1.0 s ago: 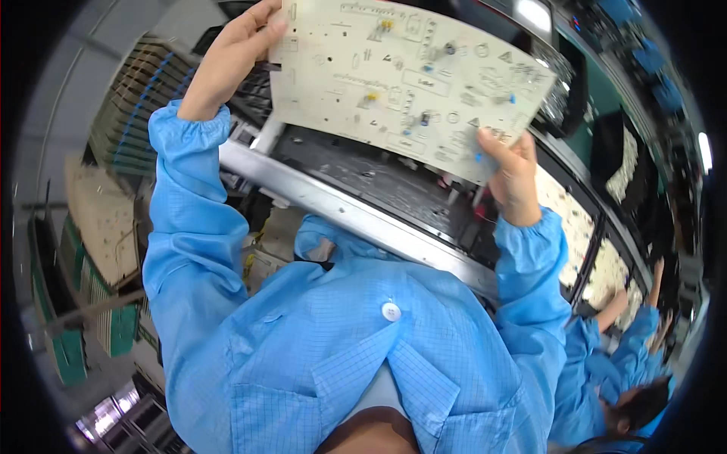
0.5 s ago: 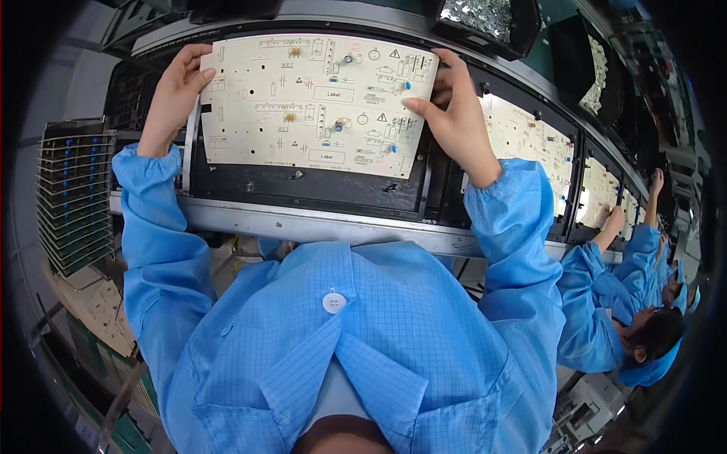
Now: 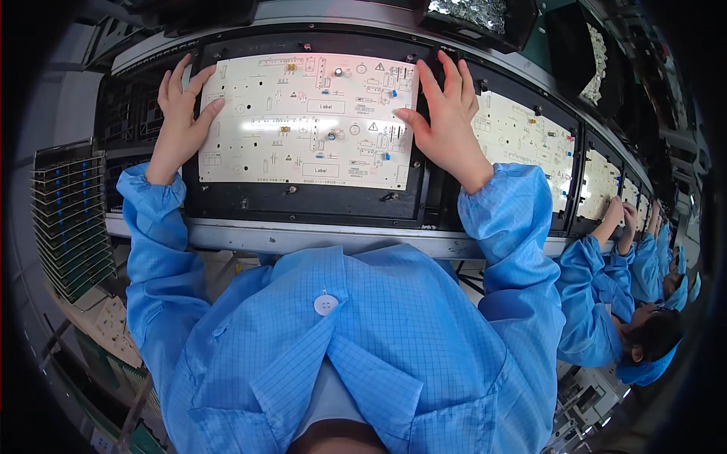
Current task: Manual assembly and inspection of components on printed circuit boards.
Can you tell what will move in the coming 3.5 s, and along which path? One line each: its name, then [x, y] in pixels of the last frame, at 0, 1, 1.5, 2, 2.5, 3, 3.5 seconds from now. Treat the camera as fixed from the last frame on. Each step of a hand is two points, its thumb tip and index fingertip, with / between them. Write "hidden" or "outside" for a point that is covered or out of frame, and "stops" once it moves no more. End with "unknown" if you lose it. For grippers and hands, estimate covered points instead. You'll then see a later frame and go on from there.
left hand: [217, 101]/[212, 68] [207, 194]/[208, 183] [214, 187]/[219, 172] [291, 192]/[290, 189] [211, 165]/[215, 157] [209, 97]/[213, 89] [233, 59]/[232, 38]
right hand: [402, 111]/[418, 64] [432, 111]/[426, 93] [395, 201]/[393, 188] [428, 167]/[433, 154] [438, 160]/[433, 145] [434, 82]/[434, 60] [415, 66]/[434, 72]

